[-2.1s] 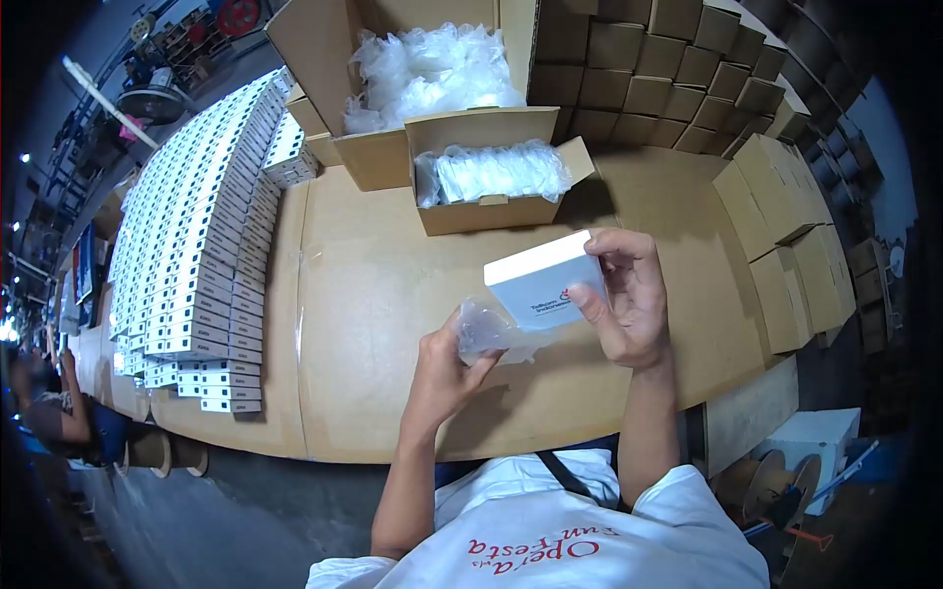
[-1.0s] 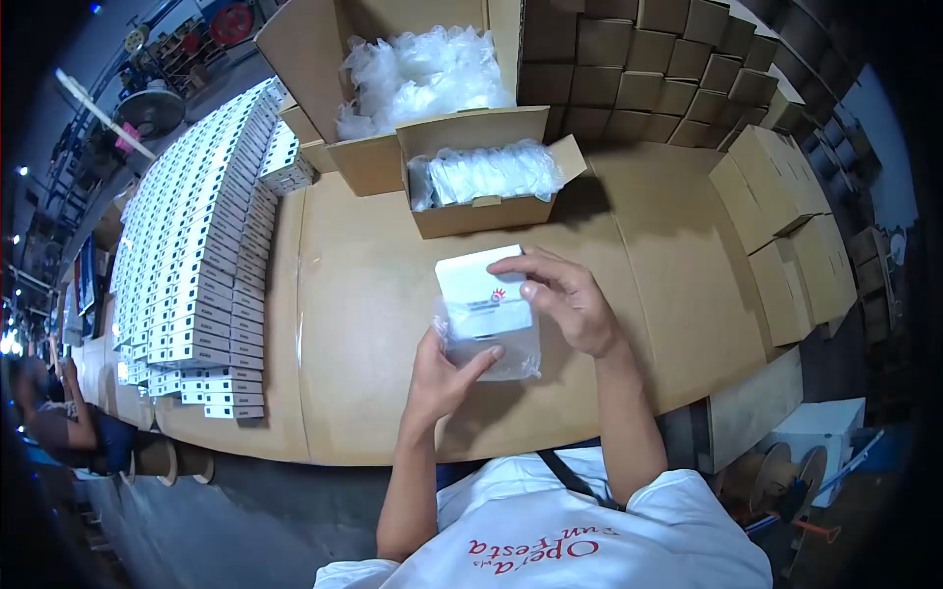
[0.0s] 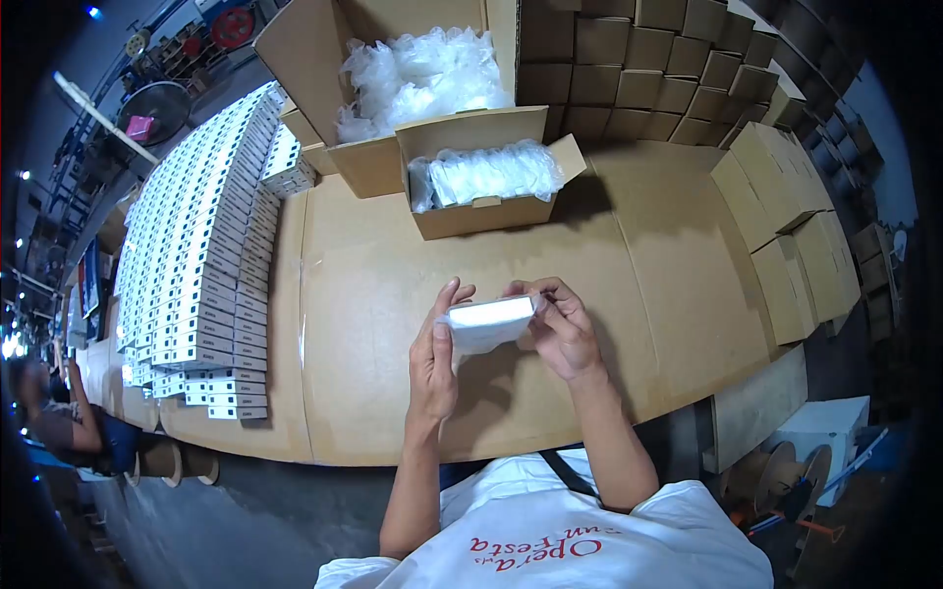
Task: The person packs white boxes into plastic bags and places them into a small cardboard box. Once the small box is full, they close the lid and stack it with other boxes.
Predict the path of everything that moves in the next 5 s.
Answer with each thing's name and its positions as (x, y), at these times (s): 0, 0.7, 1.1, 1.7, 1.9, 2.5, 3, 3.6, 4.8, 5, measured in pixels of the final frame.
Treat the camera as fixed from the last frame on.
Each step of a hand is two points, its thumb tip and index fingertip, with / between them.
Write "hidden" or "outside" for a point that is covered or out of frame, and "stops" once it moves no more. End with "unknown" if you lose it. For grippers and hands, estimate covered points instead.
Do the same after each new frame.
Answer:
white product box with logo: (491, 321) (474, 324) (471, 320) (482, 335) (487, 336) (455, 187) (420, 171) (414, 170) (425, 303) (428, 321)
clear plastic bag: (488, 328) (470, 326) (468, 320) (482, 337) (484, 339) (453, 179) (418, 165) (414, 168) (425, 300) (427, 318)
small brown cardboard box: (483, 190) (483, 190) (483, 190) (483, 190) (483, 190) (483, 190) (483, 190) (479, 178) (487, 279) (486, 296)
left hand: (440, 321)/(451, 280) (469, 327)/(462, 300) (441, 313)/(453, 312) (432, 316)/(445, 298) (468, 338)/(468, 309) (362, 254)/(380, 231) (354, 208)/(364, 192) (361, 174)/(374, 164) (371, 289)/(359, 263) (400, 270)/(395, 256)
right hand: (539, 299)/(531, 292) (498, 326)/(498, 304) (520, 309)/(514, 298) (498, 344)/(495, 318) (503, 346)/(498, 319) (479, 213)/(491, 202) (433, 201)/(437, 177) (408, 203)/(414, 164) (582, 245)/(586, 277) (582, 265)/(585, 296)

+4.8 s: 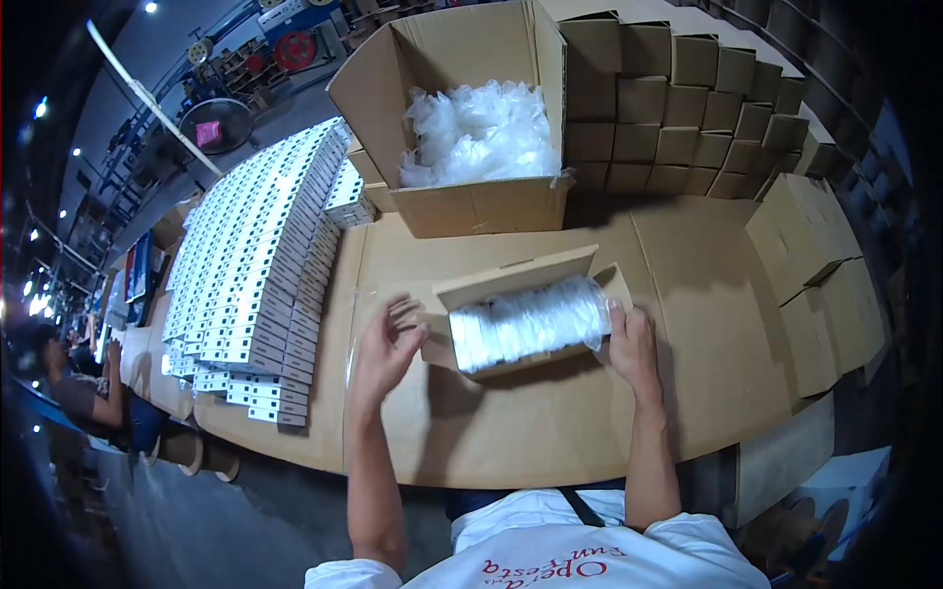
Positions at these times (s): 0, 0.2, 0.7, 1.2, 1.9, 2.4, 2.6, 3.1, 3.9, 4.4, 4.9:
small brown cardboard box: (528, 324) (525, 339) (527, 341) (520, 340) (520, 340) (521, 338) (520, 335) (532, 341) stops
left hand: (421, 323)/(413, 298) (450, 309)/(446, 296) (423, 346)/(446, 307) (506, 385)/(460, 310) (513, 365)/(452, 305) (509, 361)/(448, 304) (512, 368)/(448, 311) (475, 365)/(460, 334) (479, 390)/(464, 346) (479, 382)/(475, 360) (478, 377)/(475, 364)
right hand: (614, 298)/(617, 328) (611, 317)/(613, 345) (584, 381)/(599, 284) (556, 369)/(594, 269) (545, 374)/(598, 273) (523, 371)/(602, 276) (520, 360)/(602, 272) (587, 290)/(595, 296) (540, 390)/(553, 373) (544, 396)/(552, 385) (593, 365)/(599, 357)

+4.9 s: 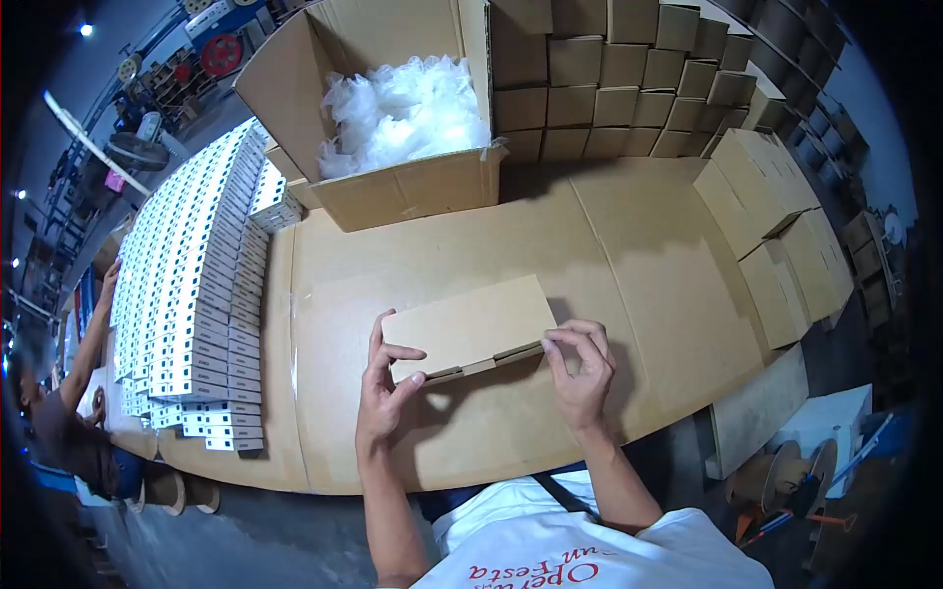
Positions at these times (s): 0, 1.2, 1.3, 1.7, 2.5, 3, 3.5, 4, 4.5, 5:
small brown cardboard box: (470, 330) (470, 328) (469, 328) (477, 326) (687, 319) (800, 287) (806, 272) stops
left hand: (425, 375)/(420, 361) (462, 376)/(457, 374) (462, 376)/(454, 372) (463, 366)/(443, 340) (602, 128)/(596, 114) (665, 4)/outside (716, 46)/(759, 36) (745, 42)/(737, 23) outside (749, 39)/(734, 24)
right hand: (549, 345)/(553, 336) (498, 370)/(504, 360) (498, 364)/(509, 353) (506, 361)/(525, 316) (703, 370)/(724, 320) (812, 321)/(832, 296) (810, 299)/(829, 281) stops

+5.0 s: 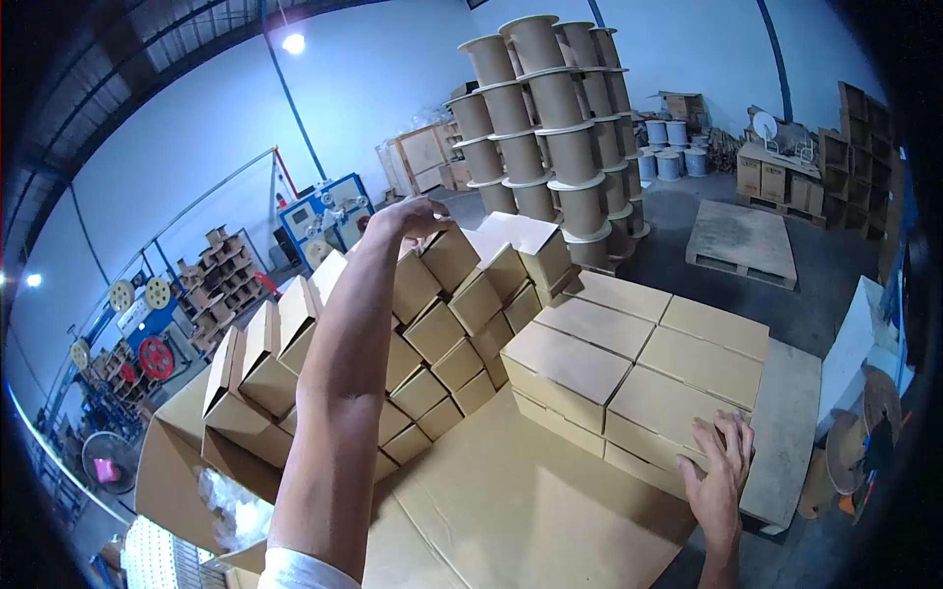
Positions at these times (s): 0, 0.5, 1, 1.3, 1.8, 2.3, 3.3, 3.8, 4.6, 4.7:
small brown cardboard box: (441, 247) (418, 154) (339, 570) outside outside outside (315, 582) (314, 579) (305, 575) (302, 574)
left hand: (456, 227)/(444, 216) (347, 107)/(345, 96) (229, 517)/(230, 494) outside/(287, 588) outside outside outside/(259, 571) outside/(258, 572) (273, 580)/(257, 557) (274, 579)/(257, 557)
right hand: (685, 467)/(700, 428) (703, 463)/(705, 428) (473, 555)/(500, 505) outside/(393, 588) outside outside (338, 547)/(342, 524) (323, 531)/(345, 525) (326, 545)/(336, 535) (319, 542)/(329, 530)

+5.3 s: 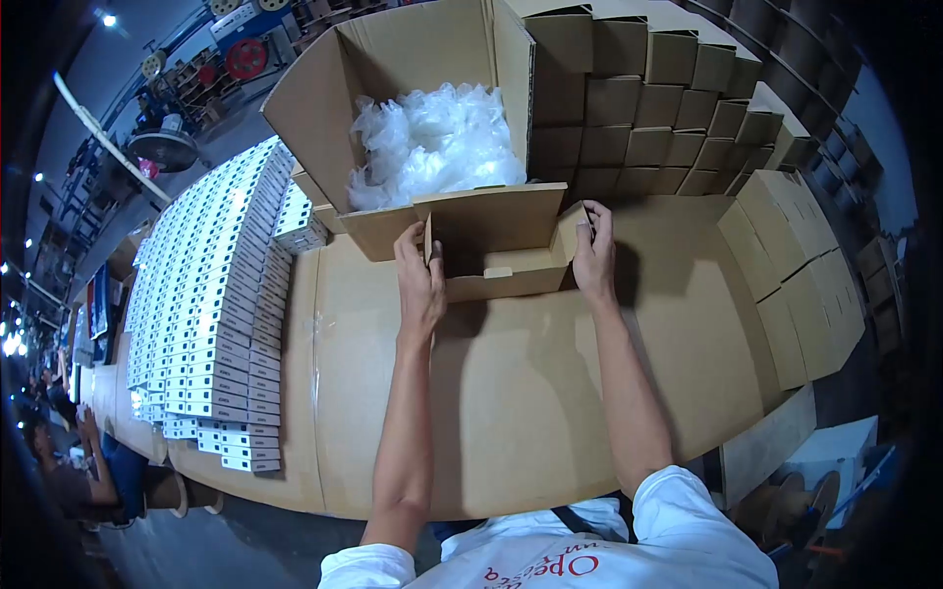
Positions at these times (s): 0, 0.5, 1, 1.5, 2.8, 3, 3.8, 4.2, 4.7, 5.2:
white product box with logo: hidden hidden hidden (293, 251) (456, 80) (445, 101) (477, 370) (509, 368) (528, 364) (554, 361)
clear plastic bag: hidden hidden hidden hidden (388, 107) (380, 105) (418, 362) (451, 391) (494, 390) (488, 358)
left hand: (433, 242)/(419, 226) (426, 244)/(416, 226) (365, 263)/(336, 241) (298, 262)/(290, 242) (376, 99)/(376, 103) (355, 99)/(363, 93) (371, 358)/(395, 363) (397, 364)/(393, 362) (477, 363)/(472, 364) (443, 381)/(379, 317)
right hand: (583, 218)/(584, 205) (582, 226)/(594, 223) (600, 229)/(621, 196) (381, 352)/(376, 305) (429, 99)/(439, 85) (407, 114)/(429, 109) (461, 382)/(467, 378) (496, 390)/(504, 383) (507, 394)/(515, 383) (533, 386)/(538, 380)

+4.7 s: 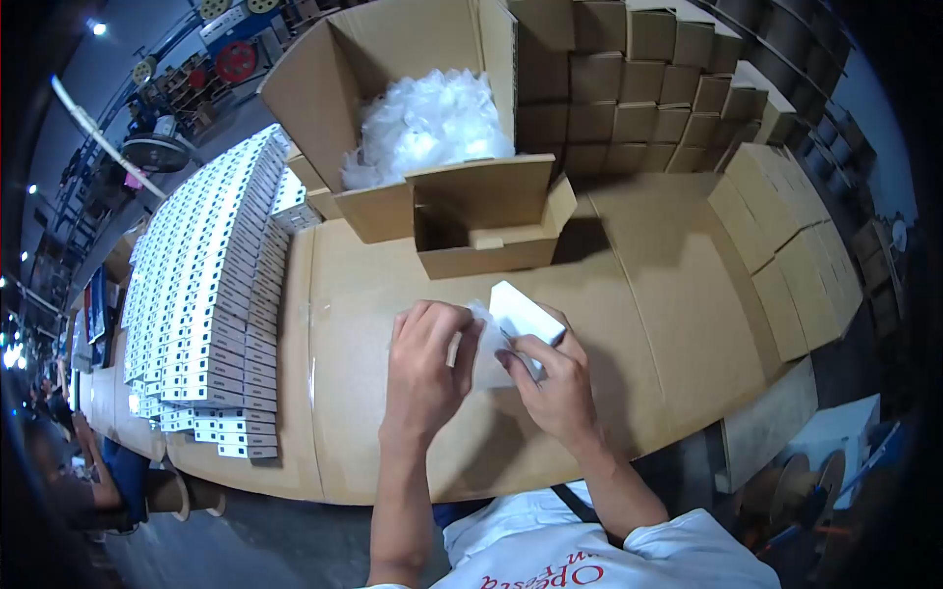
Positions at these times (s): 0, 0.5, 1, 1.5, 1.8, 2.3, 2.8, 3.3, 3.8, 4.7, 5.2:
white product box with logo: (523, 324) (550, 324) (582, 297) (509, 282) (513, 301) (484, 312) (472, 331) (482, 340) (472, 352) (476, 367) (469, 370)
clear plastic bag: (489, 350) (483, 324) (488, 341) (492, 354) (490, 359) (482, 356) (478, 365) (482, 358) (466, 350) (469, 365) (466, 365)
left hand: (471, 321)/(465, 321) (437, 338)/(373, 282) (508, 369)/(471, 328) (502, 368)/(473, 338) (502, 370)/(474, 342) (495, 374)/(470, 341) (436, 353)/(452, 336) (438, 345)/(444, 341) (416, 344)/(424, 333) (441, 357)/(454, 355) (415, 352)/(449, 351)
right hand: (503, 357)/(511, 345) (529, 350)/(535, 345) (587, 324)/(582, 295) (529, 302)/(560, 268) (536, 303)/(552, 268) (503, 296)/(509, 275) (509, 340)/(509, 314) (523, 329)/(520, 320) (508, 335)/(505, 322) (499, 346)/(494, 344) (492, 377)/(480, 355)

